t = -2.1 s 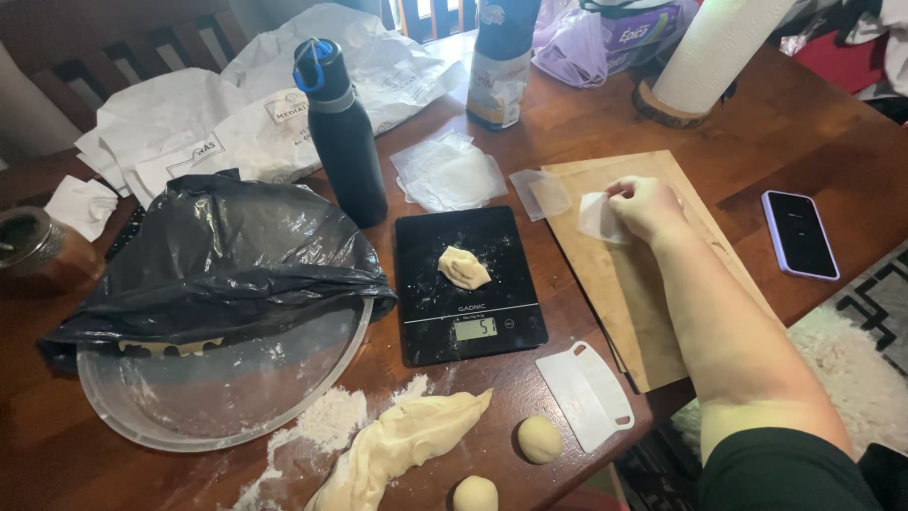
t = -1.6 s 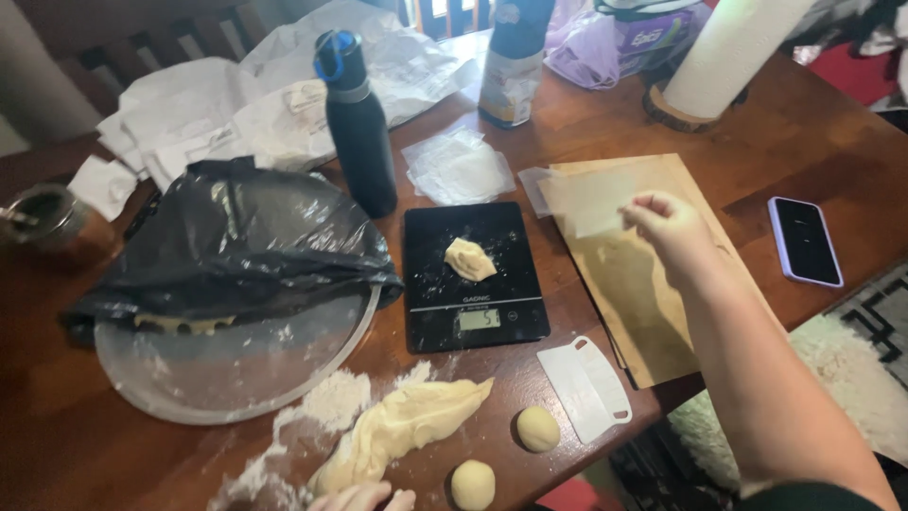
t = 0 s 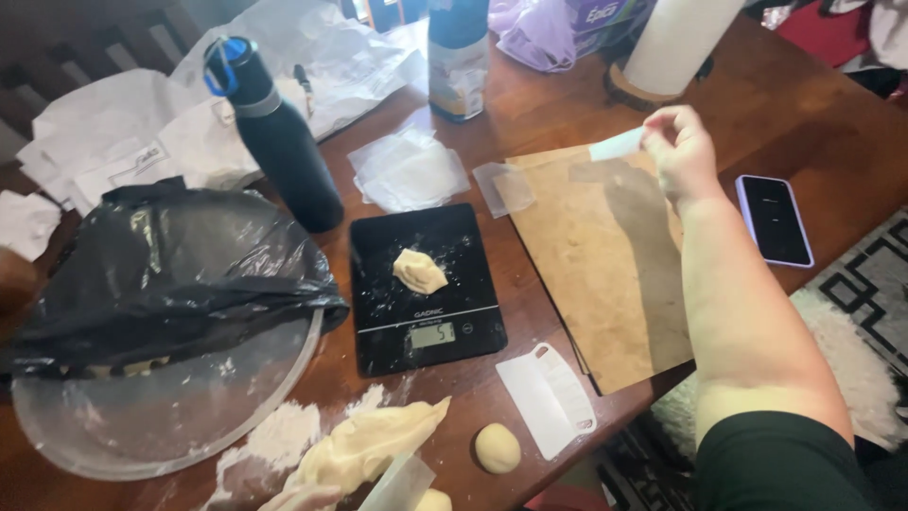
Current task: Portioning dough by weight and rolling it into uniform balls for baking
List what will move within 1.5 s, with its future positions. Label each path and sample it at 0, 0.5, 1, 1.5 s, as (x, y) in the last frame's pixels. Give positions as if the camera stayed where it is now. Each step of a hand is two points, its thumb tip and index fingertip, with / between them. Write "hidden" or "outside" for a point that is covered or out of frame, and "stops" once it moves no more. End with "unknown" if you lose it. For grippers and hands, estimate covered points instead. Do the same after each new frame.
translucent paper square: (617, 145) (613, 168) (601, 175) (601, 175)
translucent paper square: hidden hidden (400, 474) (438, 398)
right hand: (642, 135)/(644, 124) (634, 166)/(636, 162) (603, 169)/(615, 152) (477, 388)/(452, 338)

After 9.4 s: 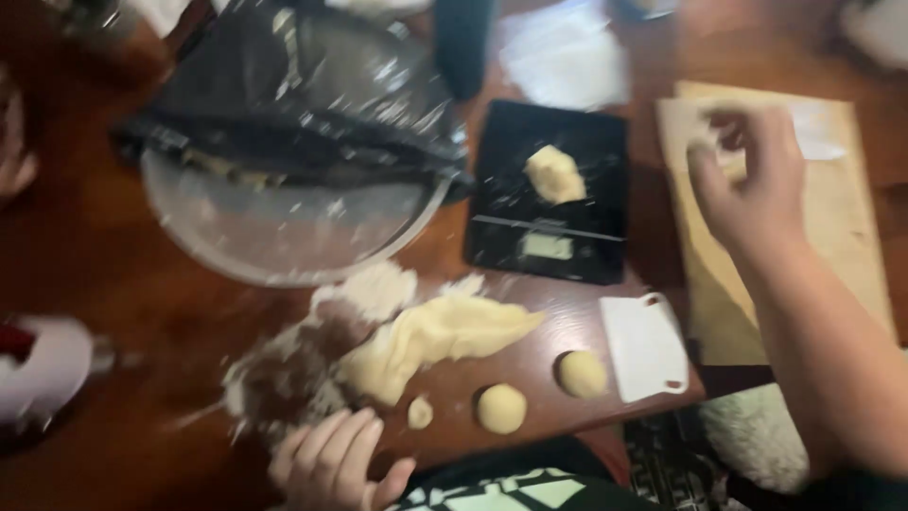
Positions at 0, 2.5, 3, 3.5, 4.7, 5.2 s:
round dough ball: (499, 409) (499, 409) (495, 410) (520, 395) (545, 389) (543, 379)
left hand: (405, 477)/(375, 427) (371, 453)/(376, 418) (405, 472)/(372, 434) (400, 462)/(368, 429) (403, 492)/(373, 448) (403, 495)/(373, 449)
right hand: (703, 153)/(706, 130) (561, 210)/(545, 151) (496, 451)/(453, 400) (527, 425)/(504, 397) (545, 425)/(554, 370) (533, 396)/(543, 349)

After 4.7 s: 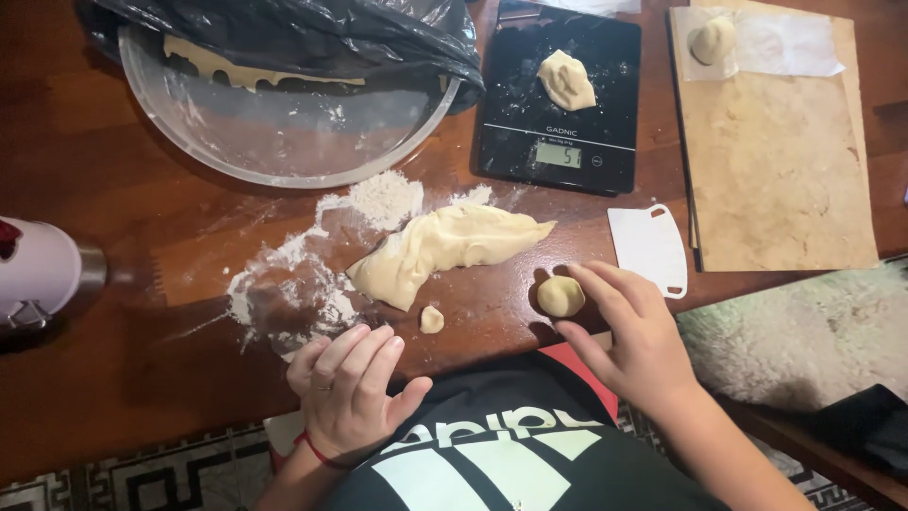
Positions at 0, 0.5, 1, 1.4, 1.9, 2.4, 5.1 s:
round dough ball: (559, 295) (557, 287) (568, 304) (563, 286) (658, 174) (777, 32) (777, 32)
left hand: (428, 385)/(396, 345) (429, 386)/(397, 345) (430, 385)/(397, 347) (429, 385)/(397, 346) (430, 382)/(398, 345) (428, 384)/(398, 347) (434, 352)/(405, 322)
right hand: (562, 324)/(574, 268) (550, 299)/(561, 252) (587, 329)/(580, 284) (558, 291)/(555, 250) (519, 314)/(523, 259) (585, 332)/(604, 277) (626, 81)/(623, 29)

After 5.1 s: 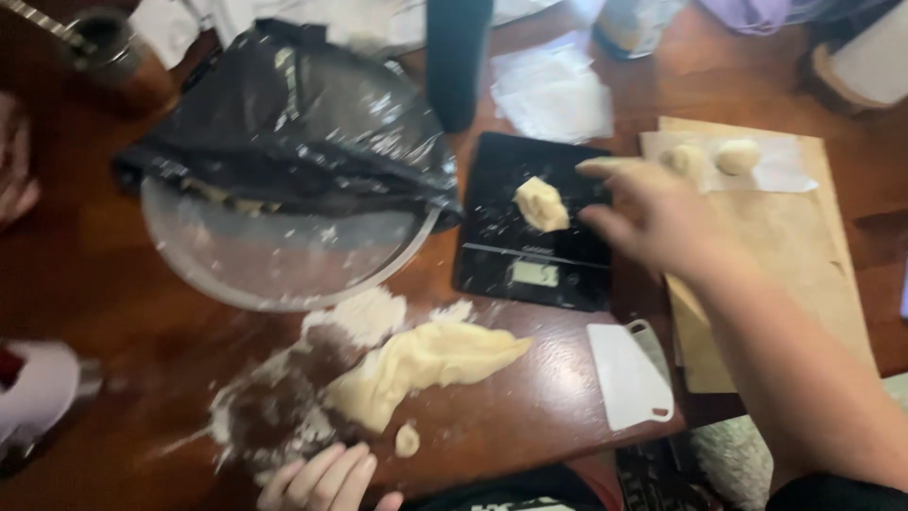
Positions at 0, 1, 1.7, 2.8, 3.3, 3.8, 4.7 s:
small dough portion: (541, 204) (472, 409) (454, 394) (426, 411) (424, 422) (432, 397) (421, 427)
left hand: (394, 492)/(369, 455) (460, 506)/(447, 423) (452, 435)/(408, 411) (423, 424)/(456, 390) (421, 427)/(445, 392) (422, 424)/(427, 379) (435, 438)/(451, 420)
right hand: (587, 217)/(583, 171) (478, 431)/(466, 409) (477, 477)/(481, 435) outside/(479, 484) outside/(463, 508) (472, 510)/(484, 467) outside/(475, 483)

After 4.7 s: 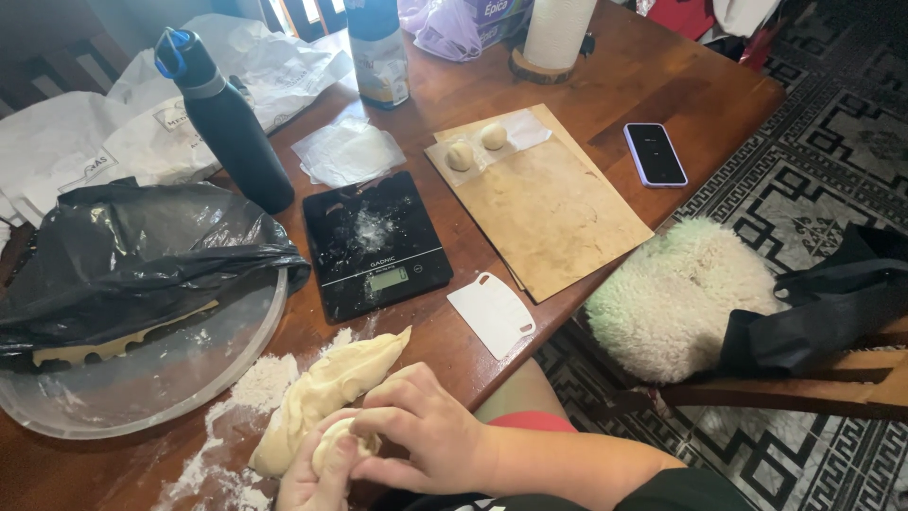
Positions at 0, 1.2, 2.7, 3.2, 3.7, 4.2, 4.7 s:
small dough portion: (345, 443) (337, 451) (334, 474) (304, 494) (305, 485) (346, 496) (334, 465)
left hand: (350, 436)/(362, 418) (333, 449)/(349, 426) (321, 452)/(352, 458) (279, 467)/(330, 465) outside/(305, 421) (321, 479)/(350, 459) (324, 496)/(300, 467)
right hand: (356, 466)/(355, 421) (364, 483)/(363, 425) (358, 470)/(356, 446) (358, 462)/(357, 425) (334, 485)/(306, 461) (354, 455)/(332, 484) (361, 478)/(335, 434)

